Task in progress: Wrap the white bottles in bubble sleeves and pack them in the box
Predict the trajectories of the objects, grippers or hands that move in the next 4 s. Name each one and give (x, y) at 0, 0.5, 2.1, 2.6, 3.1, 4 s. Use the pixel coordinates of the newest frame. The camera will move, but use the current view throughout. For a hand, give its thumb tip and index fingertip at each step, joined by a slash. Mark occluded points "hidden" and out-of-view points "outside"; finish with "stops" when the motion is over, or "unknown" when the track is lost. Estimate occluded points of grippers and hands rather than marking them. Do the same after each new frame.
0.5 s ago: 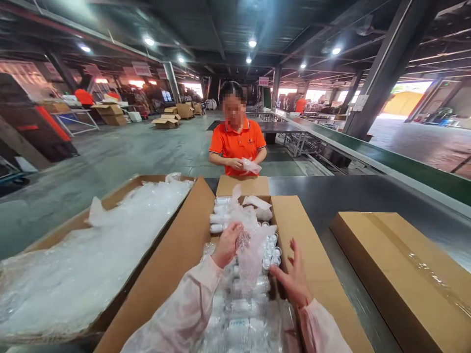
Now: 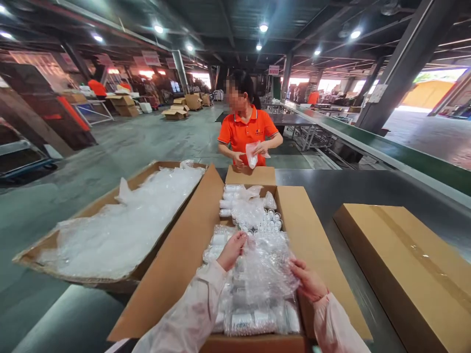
bubble sleeve: (266, 265) (320, 263) (319, 296) (306, 290) (291, 323) (281, 304)
white bottle: hidden hidden (301, 285) (310, 294) (296, 334) (278, 311)
left hand: (244, 233)/(244, 236) (244, 234)/(244, 231) (301, 303)/(302, 299) (290, 296)/(290, 305) (296, 289)/(285, 295) (276, 310)/(276, 306)
right hand: (294, 261)/(288, 264) (315, 260)/(313, 257) (294, 304)/(286, 294) (284, 316)/(275, 308) (310, 345)/(295, 291) (296, 310)/(285, 301)

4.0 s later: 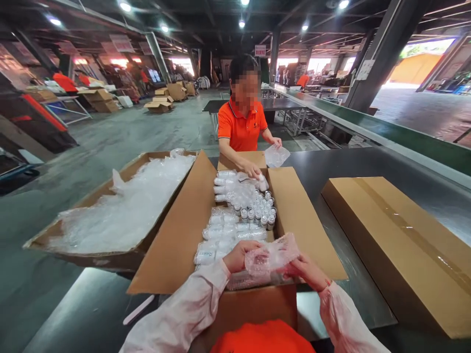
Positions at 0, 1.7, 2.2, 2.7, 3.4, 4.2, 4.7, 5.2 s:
bubble sleeve: hidden (246, 196) (276, 210) (297, 226) (282, 242) (261, 279) (275, 255) (271, 248)
white bottle: hidden hidden hidden (227, 198) (272, 246) (265, 289) (275, 276) (272, 261)
left hand: (268, 259)/(268, 258) (237, 198)/(238, 200) unknown
right hand: (284, 257)/(276, 255) (250, 215)/(252, 203) (290, 204)/(286, 207) (285, 229)/(285, 237) (270, 260)/(265, 259) (266, 279)/(259, 251) (282, 264)/(283, 270) (282, 255)/(279, 258)

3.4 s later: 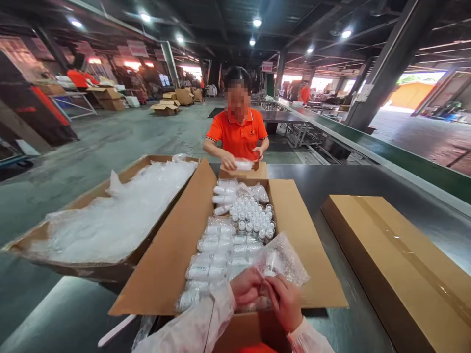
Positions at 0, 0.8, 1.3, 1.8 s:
bubble sleeve: (281, 263) (257, 306) (273, 277) (269, 269)
white bottle: (270, 267) (262, 318) (272, 302) (270, 284)
right hand: (267, 283)/(262, 281) (263, 306)/(257, 273) (280, 289)/(280, 295) (280, 279)/(277, 281)

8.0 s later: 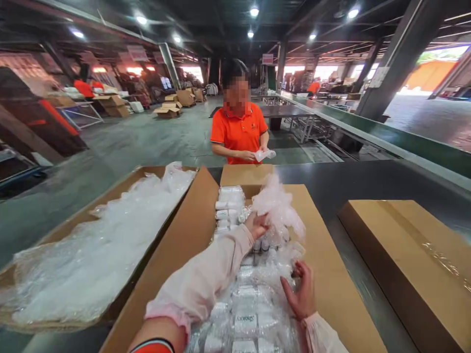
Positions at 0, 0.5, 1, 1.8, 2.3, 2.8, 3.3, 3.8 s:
bunch of bubble sleeves: (277, 209) (276, 199) (273, 203) (265, 205) stops
bubble sleeve: hidden hidden hidden (282, 262) (288, 285) (296, 281) (305, 288) (312, 294)
white bottle: hidden hidden hidden hidden hidden hidden (279, 332) (289, 312)
left hand: (266, 206)/(272, 206) (281, 202)/(277, 198) (284, 203)/(281, 199) (279, 282)/(258, 243) (262, 260)/(261, 255) (245, 238)/(244, 231) (282, 317)/(292, 294) (293, 327)/(298, 314)
right hand: (283, 276)/(294, 262) (283, 282)/(292, 267) (278, 282)/(276, 276) (296, 247)/(291, 247) (308, 272)/(306, 262) (304, 305)/(300, 313) (290, 300)/(287, 310) (306, 327)/(296, 304)

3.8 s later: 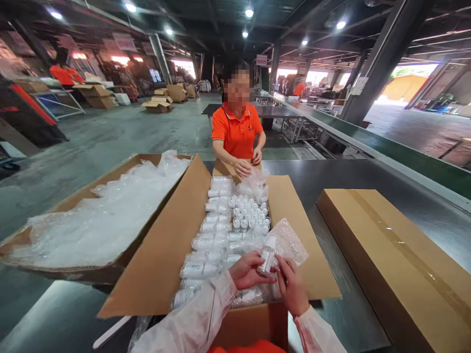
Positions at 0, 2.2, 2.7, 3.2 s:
bubble sleeve: (284, 246) hidden (257, 274) (222, 207)
white bottle: (266, 259) hidden (256, 287) (222, 209)

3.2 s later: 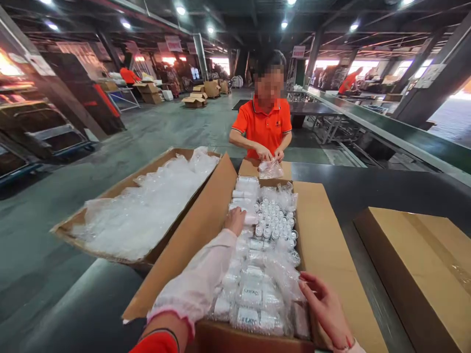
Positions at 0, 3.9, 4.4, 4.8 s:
white bottle in bubble sleeve: hidden outside (308, 320) (298, 323)
right hand: (299, 281)/(297, 276) outside outside (309, 344)/(304, 335)

